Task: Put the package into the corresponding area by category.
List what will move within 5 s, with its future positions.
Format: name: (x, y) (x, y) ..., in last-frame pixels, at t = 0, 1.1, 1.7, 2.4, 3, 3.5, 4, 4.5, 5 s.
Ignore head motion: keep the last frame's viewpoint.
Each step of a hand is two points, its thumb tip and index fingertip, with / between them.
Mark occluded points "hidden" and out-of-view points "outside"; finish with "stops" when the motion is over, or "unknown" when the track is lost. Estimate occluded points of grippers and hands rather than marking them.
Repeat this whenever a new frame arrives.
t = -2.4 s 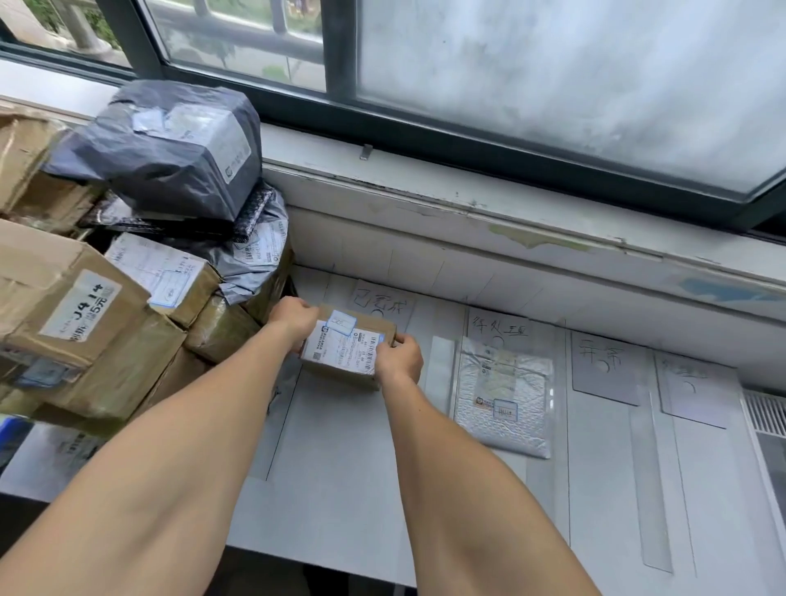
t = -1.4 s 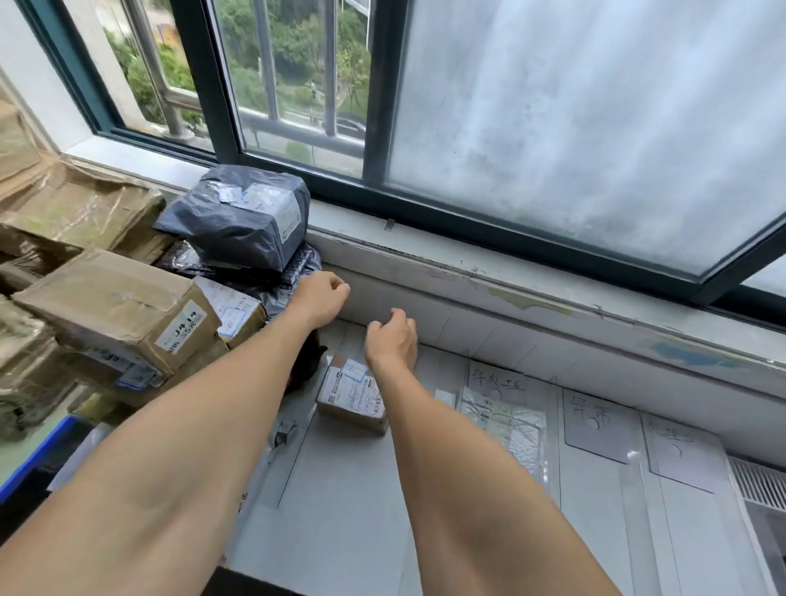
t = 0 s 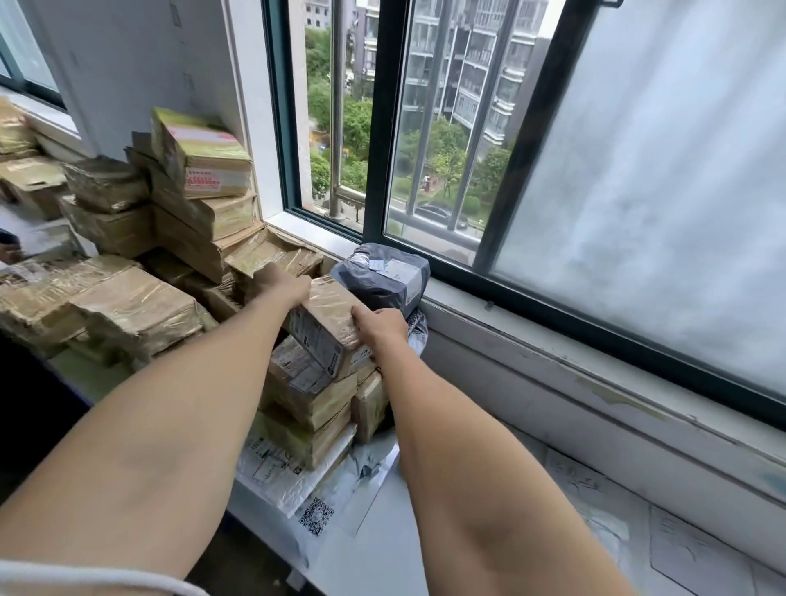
tall narrow cardboard box: (329, 326) (520, 358) (538, 403) (605, 466) (708, 571) (689, 594) outside outside (686, 571)
left hand: (307, 284)/(282, 285) (520, 325)/(485, 312) (540, 383)/(535, 389) (604, 445)/(600, 443) (703, 547)/(706, 550) (689, 566)/(688, 580) (682, 566)/(682, 580) (681, 557)/(680, 566) (656, 514)/(636, 495)
right hand: (354, 308)/(360, 327) (553, 372)/(531, 372) (566, 413)/(560, 412) (639, 481)/(641, 475) (758, 590)/(751, 577) outside outside outside (705, 554)/(709, 545)

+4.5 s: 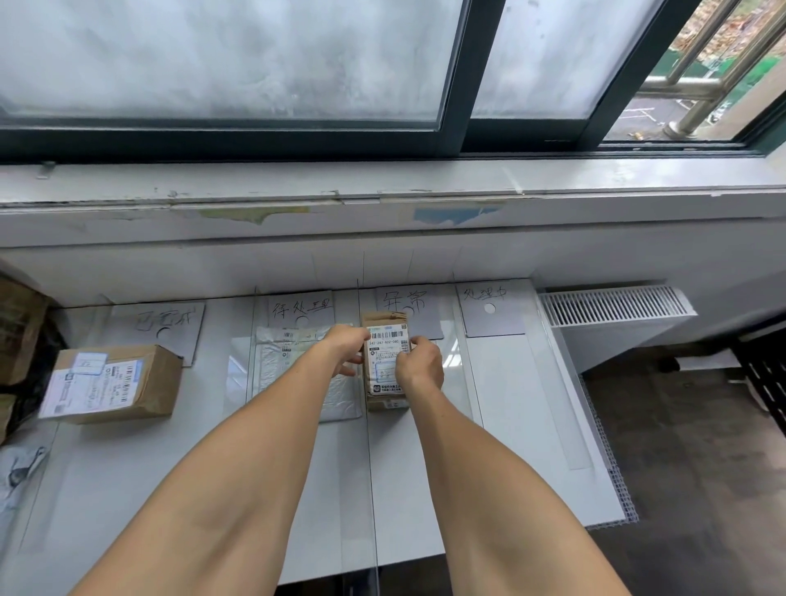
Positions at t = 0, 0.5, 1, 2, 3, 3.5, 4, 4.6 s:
dark gray plastic-wrapped parcel: outside outside outside outside outside outside (82, 258) (162, 307)
left hand: (366, 333)/(371, 340) (331, 312)/(322, 302) (176, 270)/(166, 249) outside outside outside outside (85, 255)/(106, 268)
right hand: (408, 350)/(411, 341) (377, 320)/(387, 307) (216, 285)/(233, 261) outside outside outside/(6, 153) (100, 218)/(152, 255) (136, 290)/(169, 308)

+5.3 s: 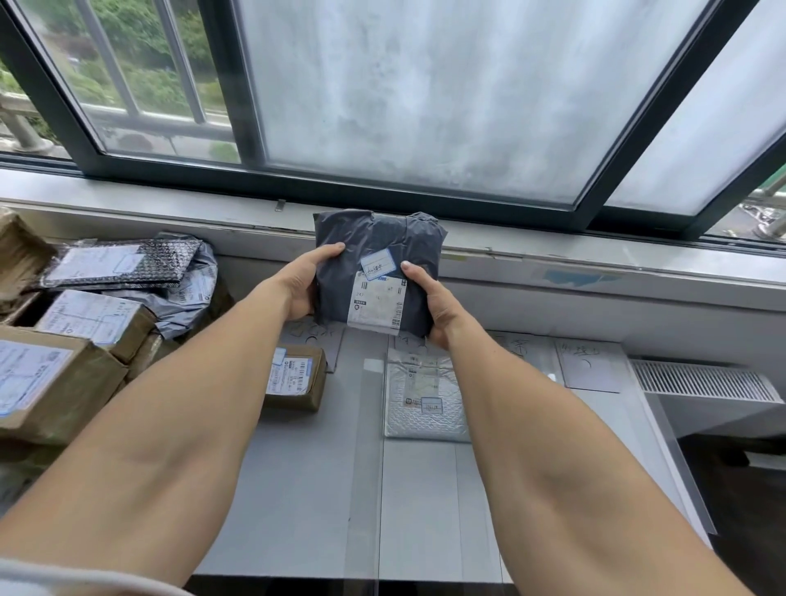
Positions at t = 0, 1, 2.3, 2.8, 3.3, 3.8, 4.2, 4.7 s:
dark gray plastic-wrapped parcel: (376, 273) (441, 299) (624, 391) (604, 400) (598, 397) (601, 399) (619, 402) (619, 402)
left hand: (352, 248)/(357, 264) (420, 275)/(426, 287) (607, 372)/(610, 375) (587, 394)/(595, 395) (589, 395)/(592, 393) (596, 381)/(596, 388) (566, 311)/(545, 307) (416, 271)/(396, 258)
right hand: (399, 268)/(390, 276) (474, 287)/(469, 301) (678, 392)/(684, 397) (660, 398)/(658, 392) (653, 396)/(651, 393) (653, 395)/(677, 387) (613, 335)/(631, 323) (455, 289)/(466, 272)

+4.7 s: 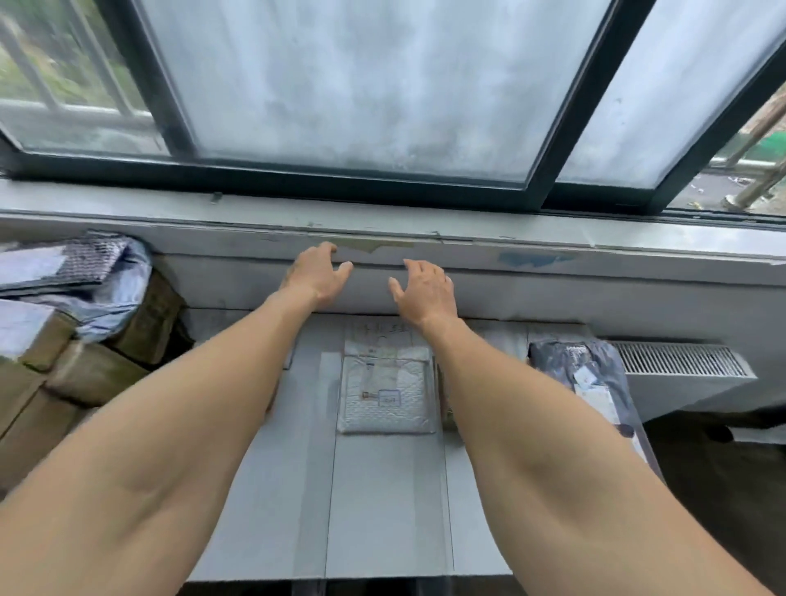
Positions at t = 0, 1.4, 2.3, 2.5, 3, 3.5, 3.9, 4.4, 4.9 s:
black bubble mailer: (55, 264) outside outside (54, 229) (174, 310) (205, 327) (220, 340) (259, 362) (361, 400)
left hand: (349, 260)/(332, 248) outside outside (52, 232)/(42, 227) (161, 296)/(157, 288) (189, 316)/(187, 306) (202, 328)/(200, 322) (237, 350)/(236, 344) (332, 381)/(335, 377)
right hand: (392, 277)/(407, 259) (72, 283)/(99, 267) (84, 290)/(91, 287) (143, 288)/(151, 294) (226, 305)/(238, 294) (252, 322)/(257, 312) (264, 334)/(269, 325) (298, 357)/(304, 347) (395, 399)/(396, 389)

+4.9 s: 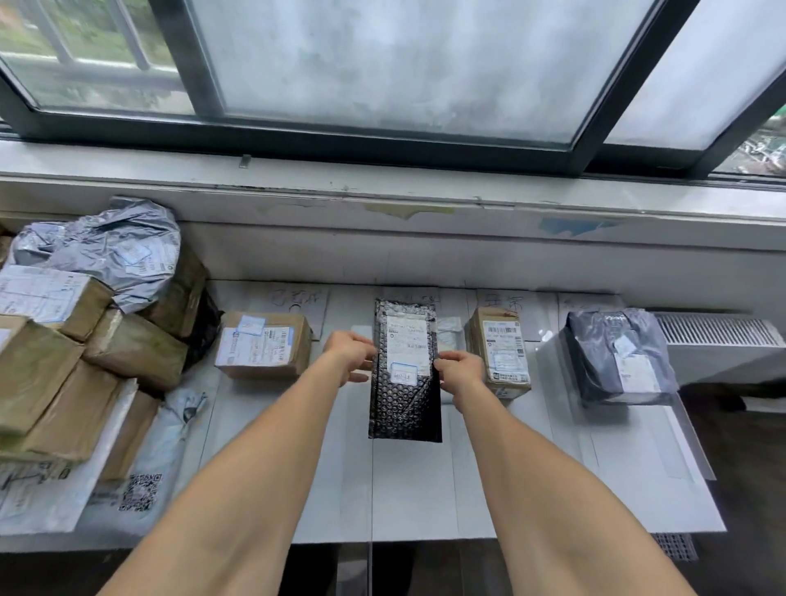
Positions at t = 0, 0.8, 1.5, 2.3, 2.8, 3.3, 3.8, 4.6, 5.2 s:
black bubble mailer: (405, 370) (420, 369) (340, 352) stops
tiny box covered by a white label: (52, 299) (52, 299) (52, 299) (52, 299) (52, 299) (46, 282) (109, 229) (254, 244) (303, 306)
left hand: (373, 351)/(375, 347) (378, 353)/(381, 354) (332, 281)/(334, 280) outside outside outside (73, 235)/(73, 218) (210, 229)/(220, 230) (280, 302)/(288, 300)
right hand: (435, 368)/(435, 359) (437, 364)/(445, 355) (370, 299)/(382, 285) (70, 258)/(95, 239) (56, 296)/(87, 275) (49, 284)/(88, 281) (122, 267)/(147, 249) (265, 253)/(277, 249) (299, 305)/(323, 300)

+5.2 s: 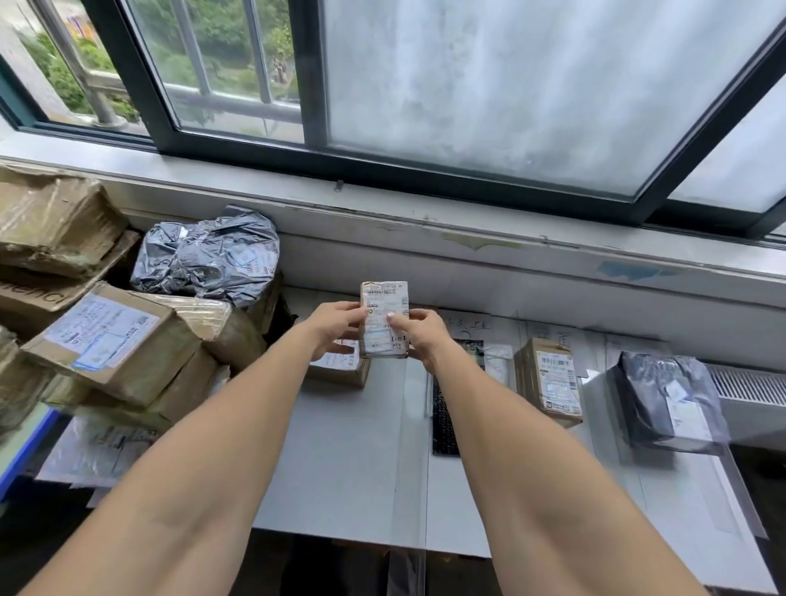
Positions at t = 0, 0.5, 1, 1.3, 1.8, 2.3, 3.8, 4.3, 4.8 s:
tiny box covered by a white label: (384, 318) (393, 376) (388, 374) (390, 374) hidden hidden (387, 378) stops
cardboard box with blue-marked label: (111, 340) (111, 340) (111, 340) (111, 340) (111, 340) (129, 339) (397, 284) (478, 303) (491, 308)
left hand: (370, 312)/(373, 311) (339, 354)/(351, 342) (330, 356)/(349, 349) (333, 355)/(345, 352) (267, 264)/(273, 265) (42, 317)/(10, 336) (369, 274)/(369, 253) (461, 307)/(452, 285) (493, 306)/(476, 282)
right hand: (386, 317)/(402, 315) (396, 372)/(407, 376) (397, 375)/(404, 371) (407, 372)/(418, 359) (315, 280)/(321, 266) (117, 286)/(150, 306) (422, 283)/(433, 282) (520, 314)/(527, 299) (538, 342)/(545, 310)

